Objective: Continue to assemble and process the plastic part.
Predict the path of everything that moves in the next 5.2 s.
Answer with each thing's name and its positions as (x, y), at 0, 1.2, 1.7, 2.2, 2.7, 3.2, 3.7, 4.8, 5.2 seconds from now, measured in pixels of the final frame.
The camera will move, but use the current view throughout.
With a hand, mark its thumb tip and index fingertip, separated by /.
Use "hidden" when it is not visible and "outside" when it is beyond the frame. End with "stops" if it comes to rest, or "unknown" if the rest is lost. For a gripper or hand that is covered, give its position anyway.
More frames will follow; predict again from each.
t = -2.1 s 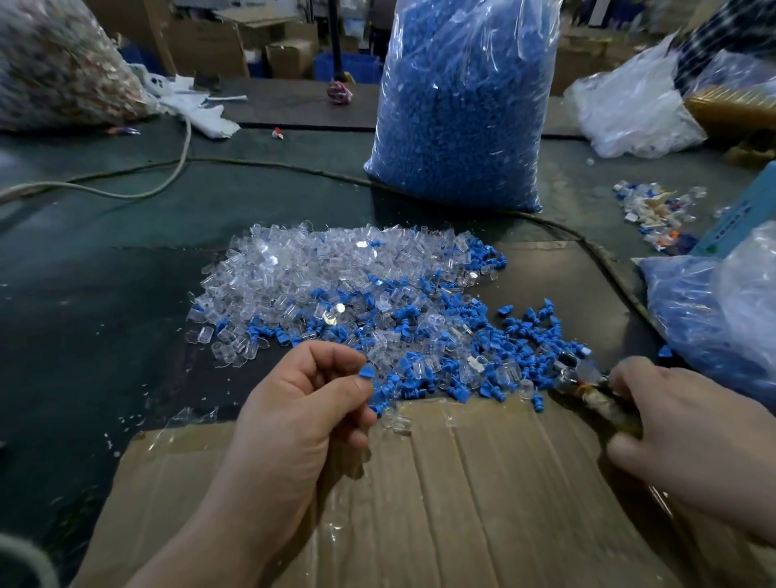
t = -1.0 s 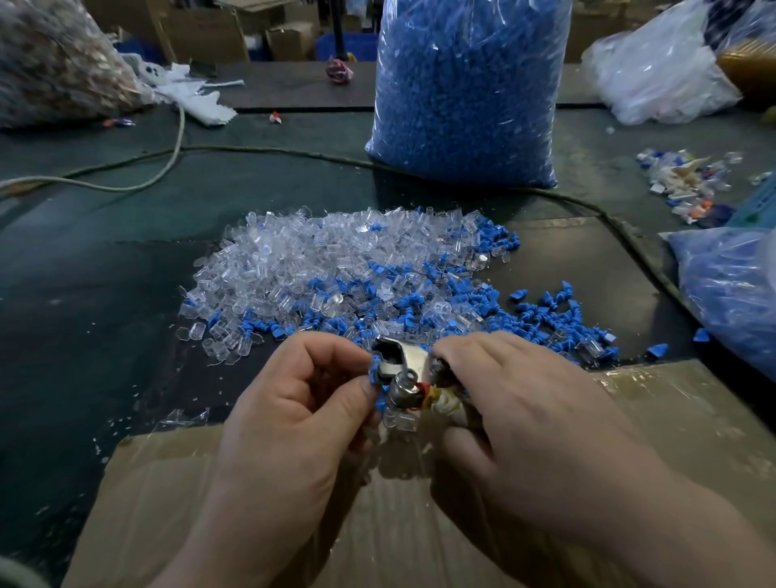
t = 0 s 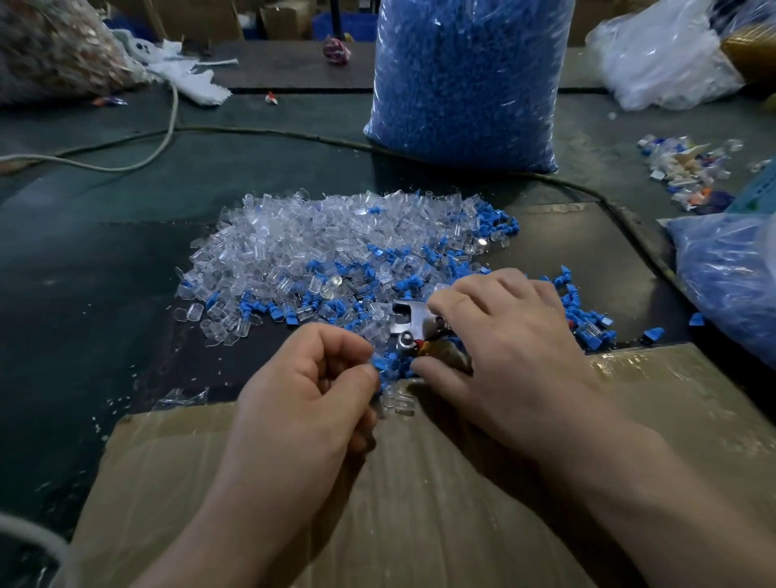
left hand: (370, 369)/(376, 365) (390, 459)/(379, 449) unknown
right hand: (413, 362)/(431, 319) (647, 180)/(650, 221) unknown

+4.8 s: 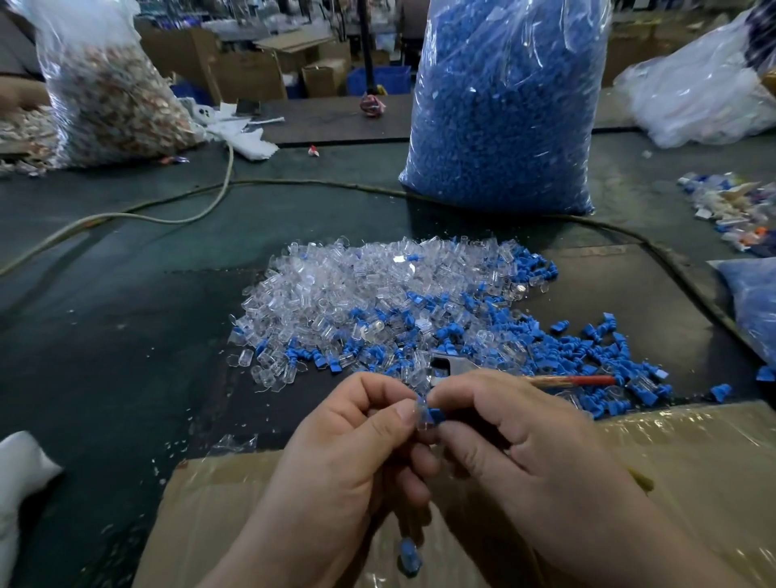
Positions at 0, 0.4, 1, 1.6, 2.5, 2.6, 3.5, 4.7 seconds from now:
pliers with red and yellow handles: (467, 367) (467, 367) (480, 388) (482, 355) (460, 402) (469, 393) (452, 362) (452, 362)
blue and clear plastic part: (428, 415) (429, 416) (404, 400) (401, 395) (397, 388) (379, 383) hidden (411, 526)
left hand: (428, 414)/(427, 411) (435, 424)/(438, 415) (400, 412)/(401, 405) (408, 413)/(399, 396) (397, 401)/(393, 389) (376, 397)/(380, 390) (428, 391)/(410, 442) (388, 429)/(369, 387)
right hand: (434, 428)/(423, 413) (446, 417)/(426, 410) (495, 446)/(497, 348) (512, 418)/(496, 375) (474, 449)/(470, 405) (482, 436)/(484, 388) (444, 417)/(449, 433) (442, 444)/(438, 458)

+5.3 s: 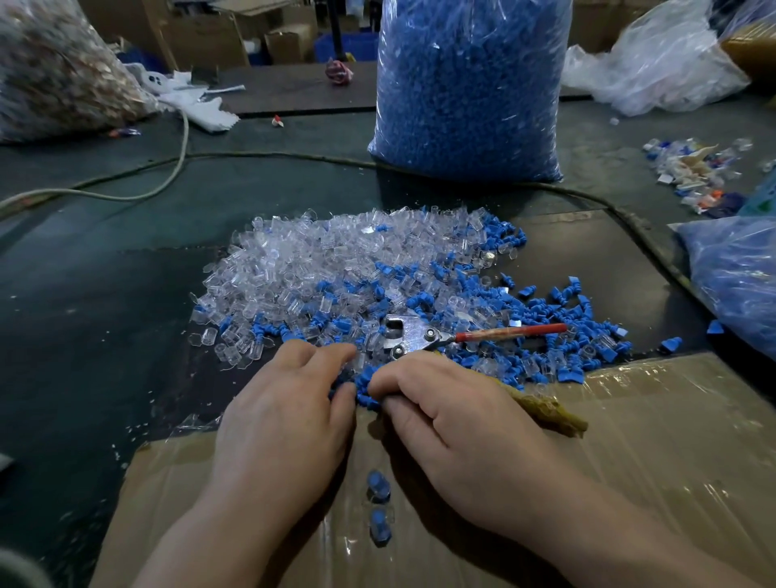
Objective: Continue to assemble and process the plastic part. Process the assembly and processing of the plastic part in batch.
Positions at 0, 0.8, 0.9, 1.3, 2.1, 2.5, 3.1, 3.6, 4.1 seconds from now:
pliers with red and yellow handles: (436, 341) (436, 341) (436, 341) (436, 341) (436, 341) (436, 341) (431, 344) (435, 325) (418, 361)
blue and clear plastic part: hidden (344, 334) (353, 340) (355, 352) (396, 362) (400, 379) (361, 359) (357, 351) (356, 358)
left hand: (359, 374)/(357, 331) (344, 344)/(339, 327) (348, 345)/(348, 327) (341, 346)/(343, 348) (414, 402)/(397, 367) (416, 398)/(412, 368) (362, 372)/(360, 359) (351, 362)/(349, 347) (350, 370)/(351, 344)
right hand: (379, 395)/(361, 395) (411, 355)/(388, 340) (414, 352)/(393, 339) (410, 357)/(391, 347) (410, 366)/(404, 359) (415, 373)/(395, 361) (458, 390)/(462, 312) (473, 377)/(459, 334) (454, 409)/(428, 341)

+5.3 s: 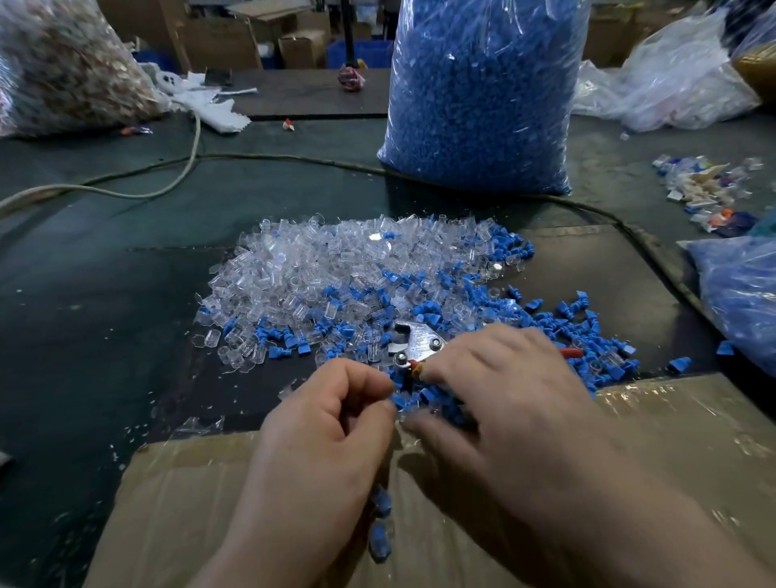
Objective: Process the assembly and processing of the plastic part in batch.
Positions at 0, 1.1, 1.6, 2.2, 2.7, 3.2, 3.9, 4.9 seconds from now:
pliers with red and yellow handles: (427, 348) (447, 354) stops
left hand: (393, 403)/(399, 381) (410, 485)/(386, 466) (321, 387)/(313, 377) (337, 381)/(343, 362) (396, 399)/(387, 347) (361, 393)/(396, 390) (395, 413)/(373, 377) (414, 421)/(401, 375)
right hand: (410, 408)/(426, 384) (391, 439)/(418, 420) (397, 404)/(405, 403) (388, 397)/(390, 391) (397, 424)/(372, 390) (436, 413)/(419, 369) (412, 396)/(402, 380) (411, 394)/(402, 385)

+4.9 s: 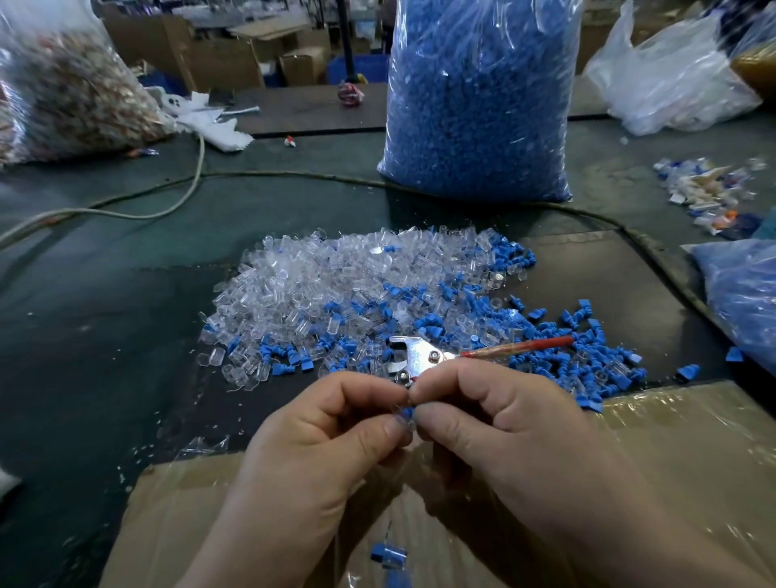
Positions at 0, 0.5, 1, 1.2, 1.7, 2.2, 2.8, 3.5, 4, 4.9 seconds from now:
pliers with red and yellow handles: (436, 356) (436, 356) (444, 367) (444, 355) (422, 379) (425, 387) (432, 384) (440, 357) stops
blue and clear plastic part: (406, 413) (403, 419) (382, 397) (375, 389) (357, 376) (357, 379) (347, 374) (400, 420) (400, 416) (395, 547)
left hand: (418, 439)/(404, 392) (410, 434)/(416, 401) (377, 417)/(373, 404) (372, 404)/(373, 398) (359, 402)/(351, 374) (357, 397)/(352, 379) (342, 387)/(343, 376) (394, 426)/(403, 408) (405, 408)/(382, 449) (379, 444)/(357, 401)
right hand: (415, 411)/(405, 402) (404, 431)/(389, 411) (453, 409)/(464, 325) (466, 384)/(475, 348) (459, 428)/(450, 369) (457, 436)/(442, 366) (467, 434)/(451, 378) (404, 426)/(417, 425) (407, 415)/(420, 437) (371, 439)/(395, 404)

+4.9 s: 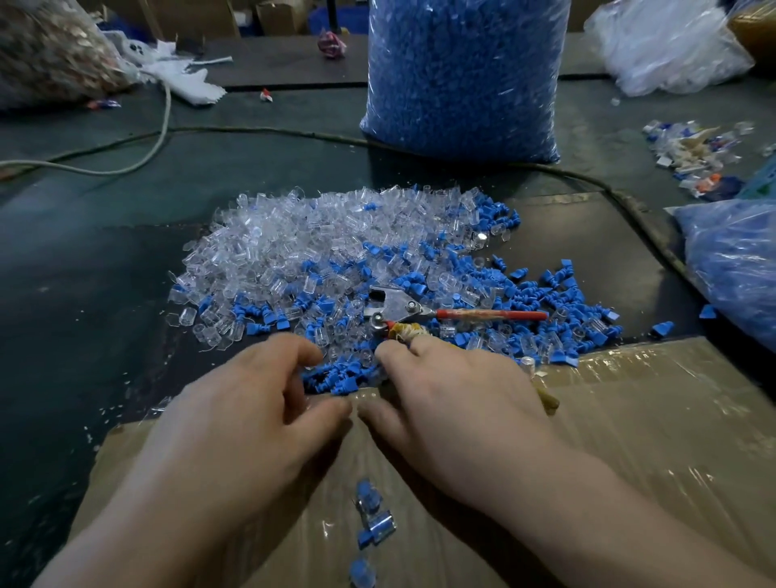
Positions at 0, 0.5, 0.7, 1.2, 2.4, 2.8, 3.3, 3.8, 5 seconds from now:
pliers with red and yellow handles: (418, 318) (418, 318) (418, 318) (418, 318) (418, 318) (418, 318) (418, 318) (418, 318) (420, 284)
blue and clear plastic part: hidden hidden hidden hidden hidden (376, 358) (370, 358) (374, 355) (340, 337)
left hand: (353, 396)/(332, 356) (363, 390)/(370, 371) (361, 396)/(361, 389) (358, 382)/(365, 361) (345, 419)/(352, 394) (377, 374)/(370, 348) (374, 381)/(371, 348) (386, 375)/(371, 366) (342, 352)/(329, 344)
right hand: (346, 392)/(372, 359) (349, 392)/(368, 378) (356, 384)/(379, 386) (363, 379)/(383, 364) (387, 364)/(381, 354) (372, 366)/(378, 360) (370, 357)/(368, 368) (384, 343)/(365, 350) (456, 339)/(435, 275)

